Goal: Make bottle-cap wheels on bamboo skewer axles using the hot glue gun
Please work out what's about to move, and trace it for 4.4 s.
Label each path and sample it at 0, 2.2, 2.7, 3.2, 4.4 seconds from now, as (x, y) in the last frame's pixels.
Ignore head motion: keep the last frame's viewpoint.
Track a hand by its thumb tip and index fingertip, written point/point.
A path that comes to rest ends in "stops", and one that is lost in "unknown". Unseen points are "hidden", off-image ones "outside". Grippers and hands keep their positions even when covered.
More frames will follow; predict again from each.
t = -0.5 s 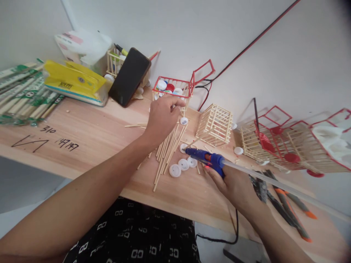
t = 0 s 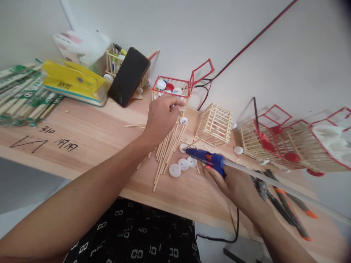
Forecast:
blue hot glue gun: (210, 159) hidden (210, 137) hidden (255, 138)
left hand: (176, 108)/(185, 106) (176, 108)/(185, 108) (175, 108)/(185, 106) (175, 107)/(182, 106) (182, 146)/(188, 136)

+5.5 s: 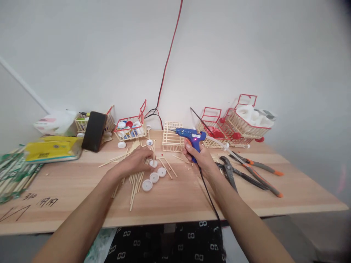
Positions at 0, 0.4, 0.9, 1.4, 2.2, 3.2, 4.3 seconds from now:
blue hot glue gun: (192, 136) (191, 138) (193, 135) (185, 139) (185, 141) hidden hidden
white bottle cap: (154, 164) (153, 163) (153, 157) (154, 148) (156, 152) (158, 153) (160, 155)
bamboo skewer: (154, 151) (155, 150) (148, 149) (151, 156) (166, 163) (163, 163) (170, 167)
left hand: (152, 167)/(155, 161) (153, 167)/(155, 161) (153, 160)/(156, 155) (153, 151)/(156, 145) (154, 155)/(156, 149) (158, 155)/(158, 151) (158, 158)/(161, 154)
right hand: (187, 144)/(187, 148) (186, 146)/(186, 151) (187, 144)/(187, 149) (181, 150)/(181, 157) (183, 153)/(185, 160) unknown

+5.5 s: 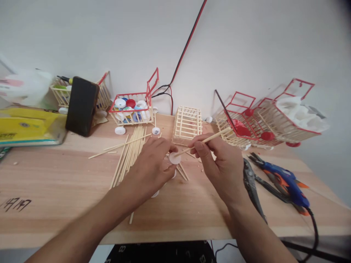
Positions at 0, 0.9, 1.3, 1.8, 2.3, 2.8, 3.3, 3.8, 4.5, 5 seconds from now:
bamboo skewer: (202, 142) (195, 144) (194, 142) (194, 143) (192, 143) (189, 142) stops
left hand: (171, 163)/(178, 155) (173, 163)/(179, 155) (175, 164)/(181, 157) (175, 164)/(180, 158) stops
right hand: (196, 143)/(192, 148) (189, 148)/(186, 151) (187, 148)/(185, 154) (189, 148)/(185, 154) (186, 150)/(182, 155) (183, 151)/(180, 157) stops

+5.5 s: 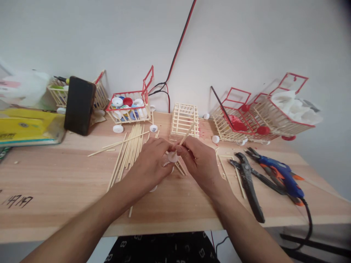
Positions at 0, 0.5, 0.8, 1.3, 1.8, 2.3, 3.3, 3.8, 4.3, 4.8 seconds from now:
white bottle cap: (172, 157) (171, 154) (171, 149) (157, 125) (152, 127) (155, 125) (185, 102) stops
bamboo skewer: (185, 137) (181, 135) (178, 131) (164, 99) (155, 102) (157, 98) (207, 37) (204, 39) (199, 51) (194, 70)
left hand: (171, 160)/(176, 155) (168, 158)/(174, 152) (169, 152)/(174, 146) (157, 130)/(161, 120) (151, 132)/(154, 124) (157, 129)/(157, 123) (188, 102)/(188, 93) (189, 103)/(189, 87) (187, 106)/(186, 90) (186, 106)/(186, 92)
right hand: (178, 146)/(178, 154) (176, 143)/(178, 152) (176, 136)/(178, 146) (162, 111)/(164, 120) (153, 112)/(160, 121) (159, 107)/(167, 116) (198, 57)/(198, 85) (195, 59)/(193, 86) (194, 66)/(196, 90) (194, 70)/(193, 91)

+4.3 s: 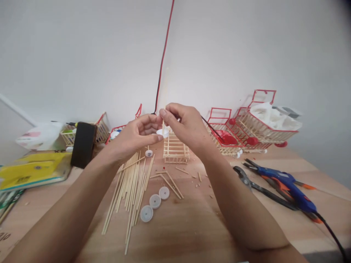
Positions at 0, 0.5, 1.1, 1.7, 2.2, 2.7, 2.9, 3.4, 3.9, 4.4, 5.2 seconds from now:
white bottle cap: (163, 133) (162, 134) (162, 138) (162, 139) (161, 138) (162, 138) (162, 139) (162, 139) (162, 139) (161, 138) (155, 148)
bamboo skewer: (165, 101) (164, 113) (164, 110) (164, 110) (163, 110) (163, 109) (163, 110) (163, 109) (163, 110) (164, 110) (155, 128)
left hand: (165, 138)/(164, 124) (163, 138)/(163, 126) (162, 143)/(163, 131) (161, 145)/(164, 131) (161, 144)/(164, 130) (161, 144)/(164, 130) (161, 144)/(164, 130) (160, 144)/(164, 130) (160, 144)/(164, 130) (160, 144)/(163, 130) (156, 153)/(156, 140)
right hand: (162, 111)/(169, 125) (163, 113)/(167, 127) (159, 121)/(167, 132) (158, 122)/(168, 133) (157, 123)/(167, 135) (157, 123)/(166, 134) (158, 123)/(166, 135) (159, 123)/(167, 135) (160, 123)/(167, 135) (159, 123)/(167, 135) (154, 135)/(164, 144)

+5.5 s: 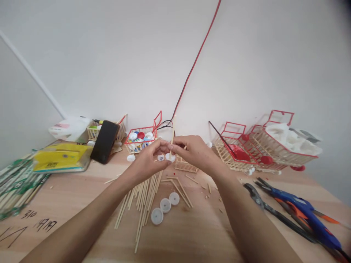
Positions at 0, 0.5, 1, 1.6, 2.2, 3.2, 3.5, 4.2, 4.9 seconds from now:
white bottle cap: (171, 157) (170, 162) (169, 165) (173, 170) stops
bamboo skewer: (173, 139) (171, 142) (173, 147) (178, 159) (179, 161) stops
left hand: (171, 161)/(173, 149) (169, 167)/(169, 152) (168, 169)/(169, 155) (173, 175)/(174, 159) (174, 176)/(175, 162) (178, 179)/(177, 160) (177, 178)/(178, 166) (177, 178)/(178, 169) (178, 178)/(178, 169)
right hand: (172, 147)/(179, 155) (170, 152)/(175, 160) (170, 154)/(175, 162) (175, 162)/(180, 170) (176, 163)/(180, 171) stops

